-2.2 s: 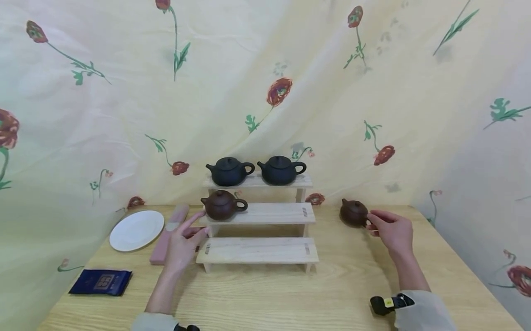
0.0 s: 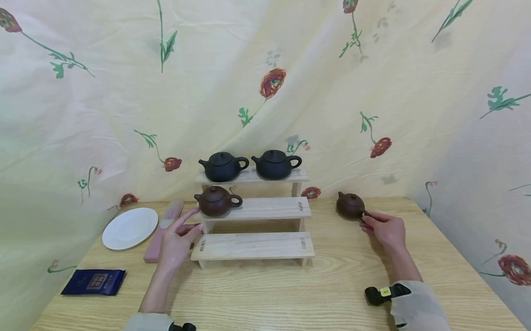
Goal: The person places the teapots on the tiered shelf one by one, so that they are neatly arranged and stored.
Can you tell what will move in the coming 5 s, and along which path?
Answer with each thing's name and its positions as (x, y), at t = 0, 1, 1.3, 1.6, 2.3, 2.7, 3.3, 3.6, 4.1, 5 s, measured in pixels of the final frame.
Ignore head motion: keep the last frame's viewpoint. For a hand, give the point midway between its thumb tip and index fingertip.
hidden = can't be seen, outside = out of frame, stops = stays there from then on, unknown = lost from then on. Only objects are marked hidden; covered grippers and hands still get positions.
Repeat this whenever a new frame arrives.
brown clay teapot: (350, 206) (348, 203) (349, 200) (349, 197) (346, 195) (341, 194) (326, 196) (316, 194) (296, 195) (279, 199)
right hand: (373, 216) (370, 211) (372, 207) (374, 205) (374, 201) (371, 199) (358, 199) (347, 196) (327, 194) (309, 197)

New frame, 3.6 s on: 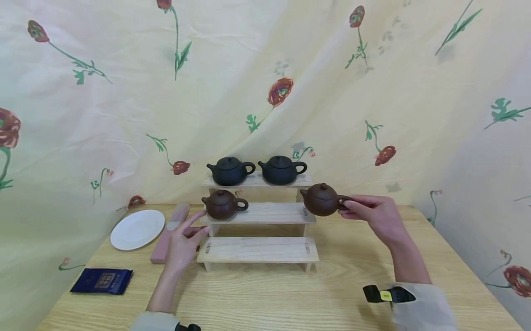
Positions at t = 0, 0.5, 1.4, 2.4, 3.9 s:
brown clay teapot: (321, 200) (301, 199) (284, 204) stops
right hand: (351, 202) (332, 200) (314, 202) stops

